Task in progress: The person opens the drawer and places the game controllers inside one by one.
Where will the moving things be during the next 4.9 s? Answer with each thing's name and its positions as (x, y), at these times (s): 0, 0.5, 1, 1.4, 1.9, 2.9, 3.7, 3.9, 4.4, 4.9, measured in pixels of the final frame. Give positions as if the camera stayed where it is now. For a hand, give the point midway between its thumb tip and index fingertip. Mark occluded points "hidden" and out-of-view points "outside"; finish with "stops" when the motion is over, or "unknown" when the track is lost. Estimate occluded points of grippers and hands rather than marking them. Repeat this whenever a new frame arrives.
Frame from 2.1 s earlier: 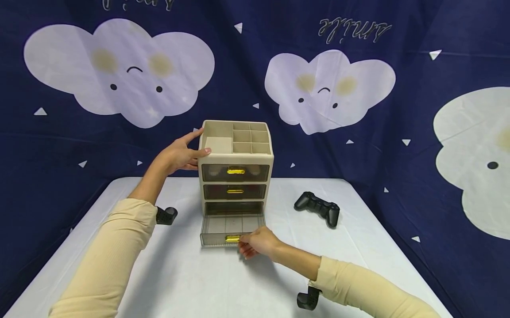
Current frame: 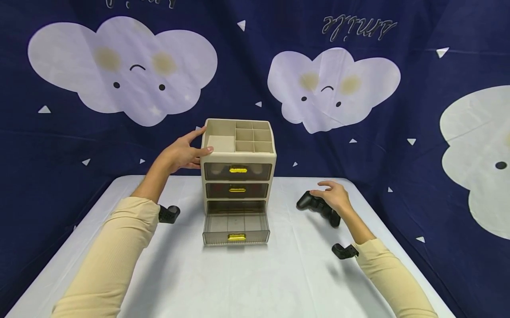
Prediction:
black game controller: (320, 206) (320, 206) (320, 205) (319, 205) (319, 205) (306, 196) (276, 201) (267, 203) (246, 207) (239, 210)
right hand: (316, 188) (331, 197) (328, 202) (328, 204) (328, 205) (312, 195) (282, 200) (273, 202) (252, 206) (244, 209)

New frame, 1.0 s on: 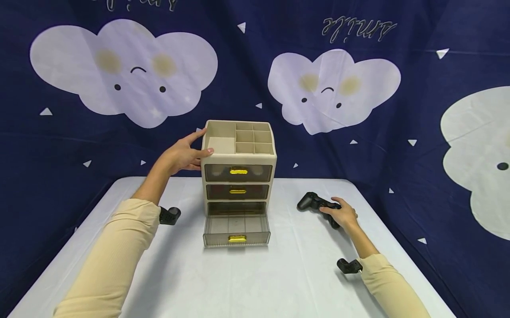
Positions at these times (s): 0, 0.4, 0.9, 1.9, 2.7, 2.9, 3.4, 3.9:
black game controller: (320, 207) (320, 207) (320, 207) (306, 197) (277, 202) (267, 205) (246, 208) (239, 211)
right hand: (329, 203) (329, 206) (328, 206) (313, 196) (283, 201) (273, 203) (253, 207) (244, 210)

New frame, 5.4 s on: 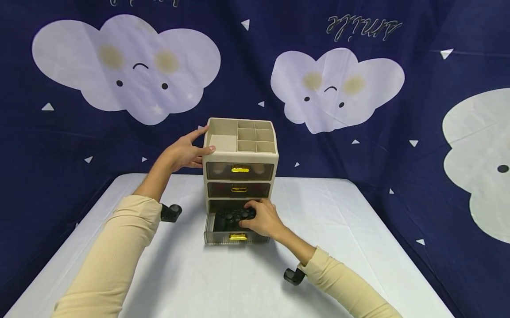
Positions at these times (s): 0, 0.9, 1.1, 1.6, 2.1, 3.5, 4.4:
translucent gray drawer with gold handle: (237, 234) (237, 234) (237, 234) (237, 234) (237, 234) (236, 230) (237, 217)
right hand: (242, 216) (243, 219) (243, 212) (238, 225) (243, 252) (241, 240) (240, 222)

